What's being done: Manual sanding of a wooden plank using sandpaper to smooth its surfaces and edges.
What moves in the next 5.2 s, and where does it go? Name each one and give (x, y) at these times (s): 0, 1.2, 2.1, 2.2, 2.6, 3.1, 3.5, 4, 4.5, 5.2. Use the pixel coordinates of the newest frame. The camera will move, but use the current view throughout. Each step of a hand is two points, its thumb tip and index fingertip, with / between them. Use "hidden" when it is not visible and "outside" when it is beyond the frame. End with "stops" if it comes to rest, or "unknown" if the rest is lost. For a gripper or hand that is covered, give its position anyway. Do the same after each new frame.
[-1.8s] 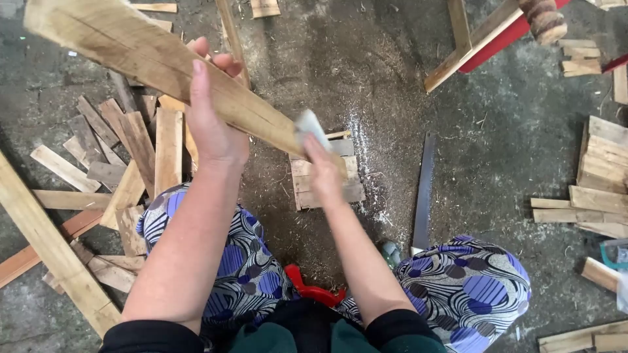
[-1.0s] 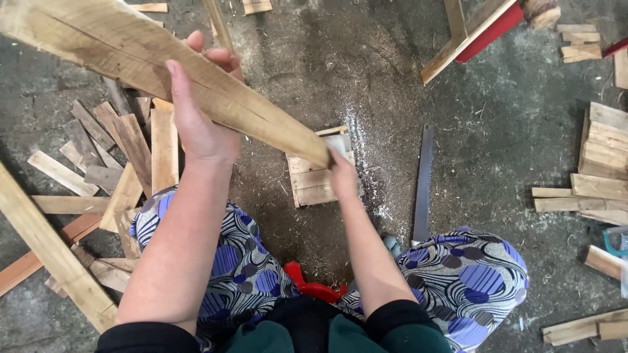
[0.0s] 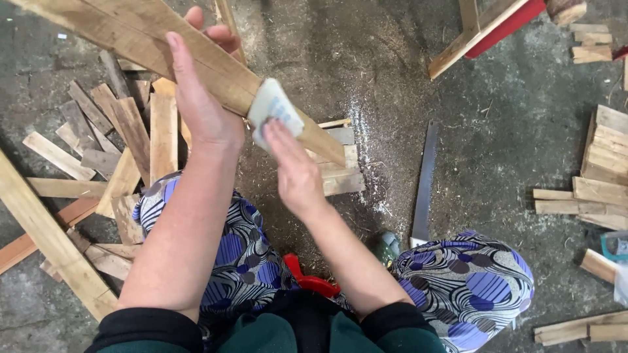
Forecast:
long light wooden plank: (186, 54) (227, 69) (219, 63) (218, 61) (223, 68) (201, 64) (199, 47) (193, 42) (199, 43) (229, 33)
piece of sandpaper: (275, 113) (352, 155) (351, 156) (352, 156) (341, 128) (348, 111) (320, 117) (279, 114) (327, 131) (329, 150)
left hand: (174, 43)/(196, 12) (198, 44)/(211, 29) (164, 44)/(171, 7) (150, 53)/(187, 4) (203, 65)/(220, 25) (263, 73)/(228, 31) (207, 48)/outside (194, 38)/outside (222, 46)/outside (300, 81)/(291, 57)
right hand: (279, 151)/(266, 128) (356, 170)/(351, 161) (354, 170)/(350, 160) (353, 169)/(351, 158) (344, 147)/(342, 129) (338, 136)/(336, 116) (317, 137)/(315, 122) (296, 140)/(273, 114) (335, 148)/(324, 110) (332, 171)/(329, 146)

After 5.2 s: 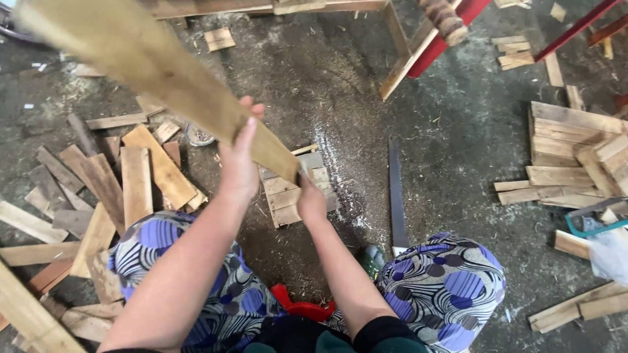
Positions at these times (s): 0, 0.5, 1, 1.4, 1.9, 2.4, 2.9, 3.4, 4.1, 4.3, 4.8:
long light wooden plank: (182, 86) (161, 106) (160, 105) (152, 103) (131, 122) (130, 73) (140, 57) (144, 92) (276, 60) (330, 142) (305, 138)
piece of sandpaper: (300, 175) (326, 171) (313, 166) (295, 162) (302, 166) (297, 154) (252, 151) (300, 173) (316, 171) (319, 170) (329, 167)
left hand: (253, 118)/(243, 98) (186, 114)/(202, 91) (179, 108)/(197, 88) (191, 101)/(201, 87) (141, 118)/(166, 102) (193, 112)/(204, 101) (212, 115)/(229, 95) (179, 111)/(195, 96) (284, 125)/(253, 92) (341, 174)/(302, 111) (307, 184)/(297, 185)
right hand: (306, 194)/(299, 170) (327, 186)/(323, 163) (328, 175)/(327, 170) (310, 189)/(302, 170) (306, 181)/(308, 178) (302, 159)/(300, 157) (266, 177)/(241, 139) (311, 183)/(295, 163) (316, 182)/(314, 171) (316, 174)/(312, 164) (346, 150)/(332, 144)

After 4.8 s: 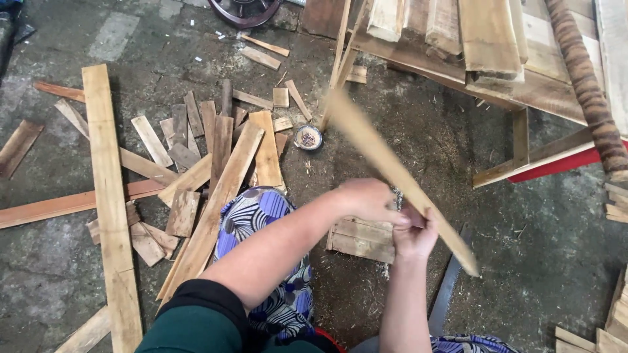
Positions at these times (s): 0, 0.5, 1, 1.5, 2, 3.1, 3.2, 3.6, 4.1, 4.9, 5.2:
long light wooden plank: (402, 181) (352, 131) (336, 113) (323, 114) (343, 113) (322, 116) (319, 112) (332, 124) (343, 127) (358, 120) (358, 121)
piece of sandpaper: (412, 216) (372, 202) (403, 186) (371, 220) (375, 191) (361, 186) (360, 180) (371, 224) (388, 214) (375, 232) (375, 232)
left hand: (402, 221)/(384, 218) (369, 123)/(370, 101) (359, 127)/(363, 96) (341, 118)/(347, 94) (364, 138)/(383, 96) (336, 101)/(335, 84) (335, 100)/(334, 83) (332, 110)/(333, 81) (334, 96)/(328, 92) (374, 127)/(368, 121) (376, 141)/(374, 132)
right hand: (435, 209)/(424, 198) (410, 198)/(377, 196) (394, 204)/(408, 171) (372, 239)/(371, 213) (380, 187)/(370, 175) (359, 202)/(356, 184) (356, 207)/(353, 181) (370, 243)/(370, 225) (383, 232)/(386, 221) (376, 200)/(384, 190) (384, 195)/(385, 190)

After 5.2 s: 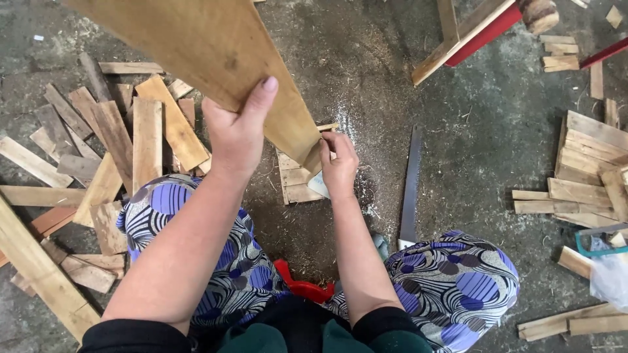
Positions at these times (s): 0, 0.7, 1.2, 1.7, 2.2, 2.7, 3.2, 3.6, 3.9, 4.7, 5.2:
long light wooden plank: (235, 69) (232, 70) (246, 71) (201, 63) (199, 56) (227, 46) (279, 65) (204, 46) (169, 58) (168, 70) (174, 52)
piece of sandpaper: (318, 185) (318, 185) (320, 179) (327, 178) (321, 173) (294, 97) (317, 162) (323, 119) (300, 120) (323, 122) (326, 130)
left hand: (270, 87)/(262, 76) (280, 100)/(271, 88) (296, 101)/(268, 46) (225, 65)/(228, 30) (248, 74)/(235, 27) (316, 117)/(281, 42) (330, 118)/(303, 78) (285, 89)/(292, 61) (232, 87)/(228, 40) (235, 125)/(260, 54) (234, 100)/(257, 49)
right hand: (323, 139)/(322, 133) (336, 143)/(339, 135) (315, 191)/(325, 162) (332, 193)/(331, 179) (339, 162)/(335, 157) (290, 159)/(283, 118) (317, 169)/(309, 158) (320, 147)/(306, 120) (296, 148)/(284, 126) (318, 144)/(309, 120) (317, 143)/(309, 116)

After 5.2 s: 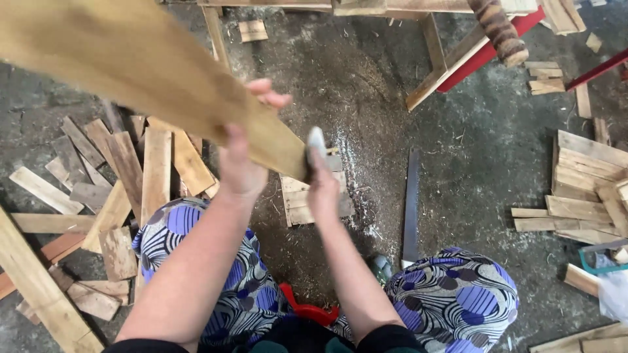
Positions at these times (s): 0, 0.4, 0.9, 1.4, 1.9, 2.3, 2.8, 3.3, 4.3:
long light wooden plank: (177, 83) (167, 97) (164, 108) (186, 74) (215, 96) (254, 112) (212, 93) (138, 104) (160, 119)
piece of sandpaper: (315, 147) (319, 152) (296, 143) (298, 141) (310, 164) (315, 178) (287, 146) (319, 146) (336, 183)
left hand: (229, 123)/(249, 79) (191, 123)/(220, 75) (160, 116)/(190, 68) (265, 139)/(283, 93) (186, 103)/(259, 68) (223, 95)/(265, 70) (250, 113)/(260, 86) (154, 109)/(189, 70) (39, 121)/(104, 55)
right hand: (310, 161)/(301, 136) (319, 175)/(311, 153) (289, 166)/(286, 149) (294, 162)/(291, 142) (314, 183)/(300, 160) (305, 184)/(297, 174) (278, 185)/(278, 154) (315, 167)/(317, 143) (360, 173)/(351, 165)

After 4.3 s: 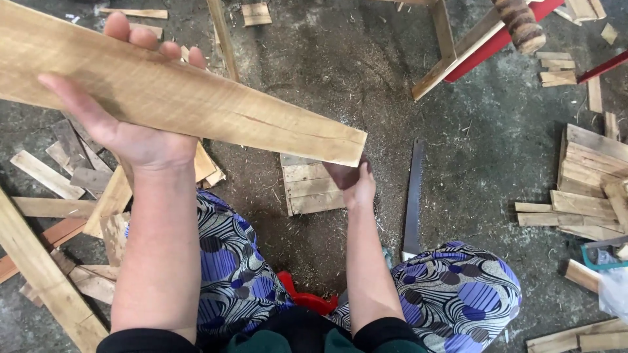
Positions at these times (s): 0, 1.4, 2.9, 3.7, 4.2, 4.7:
long light wooden plank: (172, 96) (178, 98) (178, 98) (184, 92) (197, 90) (191, 89)
piece of sandpaper: (344, 174) (333, 187) (333, 187) (326, 177) (328, 173) (334, 171)
left hand: (49, 91)/(116, 25) (42, 76)/(135, 28) (50, 69)/(125, 17) (101, 63)/(160, 20) (137, 68)/(177, 29) (146, 70)/(190, 35)
right hand: (368, 164)/(359, 157) (345, 165)/(346, 163) (340, 168)/(337, 160) (335, 168)/(332, 168) (337, 184)/(334, 192) (349, 175)/(348, 175)

